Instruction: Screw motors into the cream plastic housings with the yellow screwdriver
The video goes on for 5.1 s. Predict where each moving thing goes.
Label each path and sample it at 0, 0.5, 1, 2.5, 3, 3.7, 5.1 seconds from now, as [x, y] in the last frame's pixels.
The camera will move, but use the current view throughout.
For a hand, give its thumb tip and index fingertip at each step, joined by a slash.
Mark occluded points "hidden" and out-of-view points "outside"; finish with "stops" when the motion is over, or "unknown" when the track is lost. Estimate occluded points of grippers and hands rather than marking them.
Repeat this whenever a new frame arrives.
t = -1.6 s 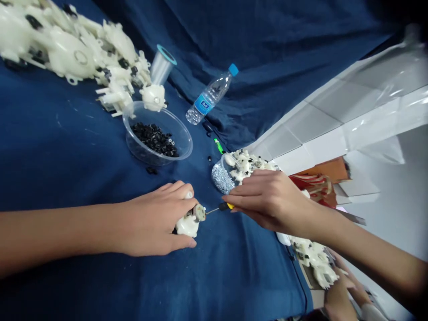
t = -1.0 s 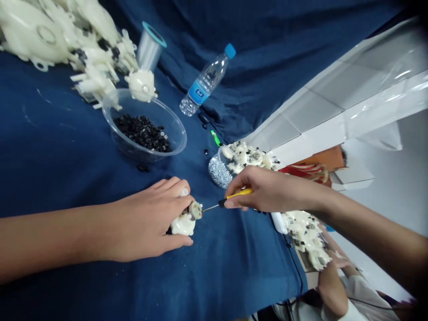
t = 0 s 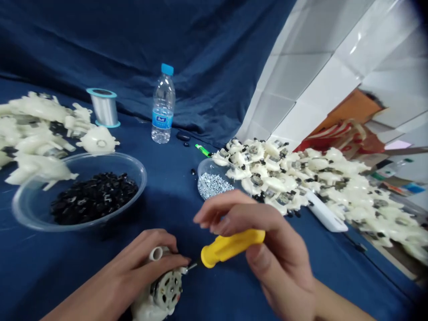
yellow screwdriver: [224, 250] [230, 240] [266, 247] [218, 278] [225, 273] [220, 241] [186, 246]
cream plastic housing with motor: [159, 292] [159, 287] hidden [158, 286] [158, 284] [138, 287] hidden
small black plastic clip: hidden [188, 267] hidden [179, 281] [180, 278] [170, 270] hidden
left hand: [159, 306]/[189, 263] [158, 306]/[186, 251] unknown
right hand: [237, 261]/[217, 238] [215, 268]/[225, 224] [268, 235]/[249, 255] [263, 179]/[275, 256] [252, 191]/[266, 261] [190, 242]/[181, 242] [180, 260]/[180, 245]

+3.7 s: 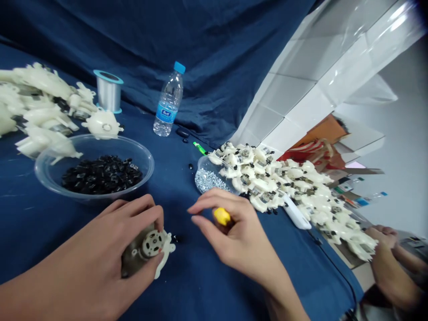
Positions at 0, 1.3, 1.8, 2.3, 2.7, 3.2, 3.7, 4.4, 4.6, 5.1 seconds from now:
yellow screwdriver: [222, 217] [184, 227] [185, 227] [188, 227] [192, 225] [194, 241] [206, 245] [199, 249] [197, 245] [194, 250]
cream plastic housing with motor: [150, 250] hidden hidden [157, 247] [156, 246] [154, 248] [155, 239] [153, 238] [154, 240] [147, 250]
small black plastic clip: [177, 239] hidden hidden hidden [178, 226] [179, 247] hidden hidden hidden [161, 257]
right hand: [196, 217]/[190, 215] [178, 238]/[179, 226] [178, 237]/[176, 223] [189, 235]/[176, 225] [185, 229]/[177, 225] [171, 262]/[171, 251] [175, 255]/[162, 239] [170, 250]/[166, 246] [174, 251]/[165, 251] [171, 255]/[170, 252]

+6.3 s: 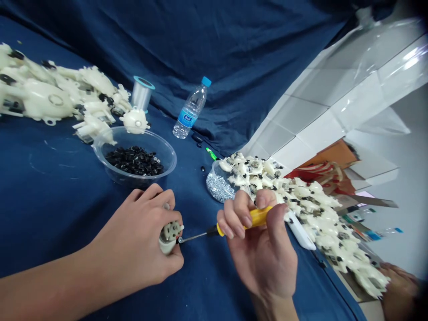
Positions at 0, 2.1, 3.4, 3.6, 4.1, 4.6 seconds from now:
yellow screwdriver: [234, 224] hidden [198, 231] [198, 232] [202, 229] hidden
cream plastic housing with motor: [170, 235] [181, 234] [176, 237] [178, 236] [183, 231] [178, 236]

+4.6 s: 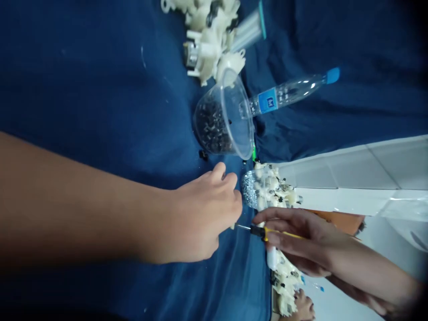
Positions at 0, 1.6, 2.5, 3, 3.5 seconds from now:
yellow screwdriver: hidden [278, 236] [274, 253] [280, 254] [285, 255]
left hand: [219, 225]/[218, 219] [222, 222]/[225, 219] [220, 225]/[229, 219] [221, 220]/[229, 215] [220, 221]/[226, 217]

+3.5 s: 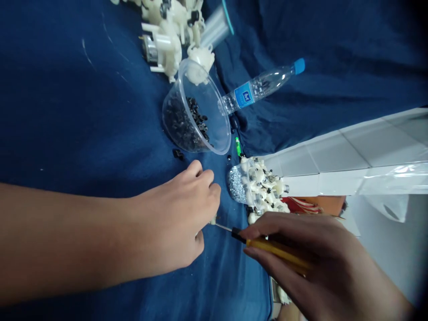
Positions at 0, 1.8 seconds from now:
yellow screwdriver: [261, 245] [239, 254]
left hand: [198, 221]/[205, 216] [193, 223]/[217, 205]
right hand: [249, 243]/[242, 241] [238, 251]/[232, 259]

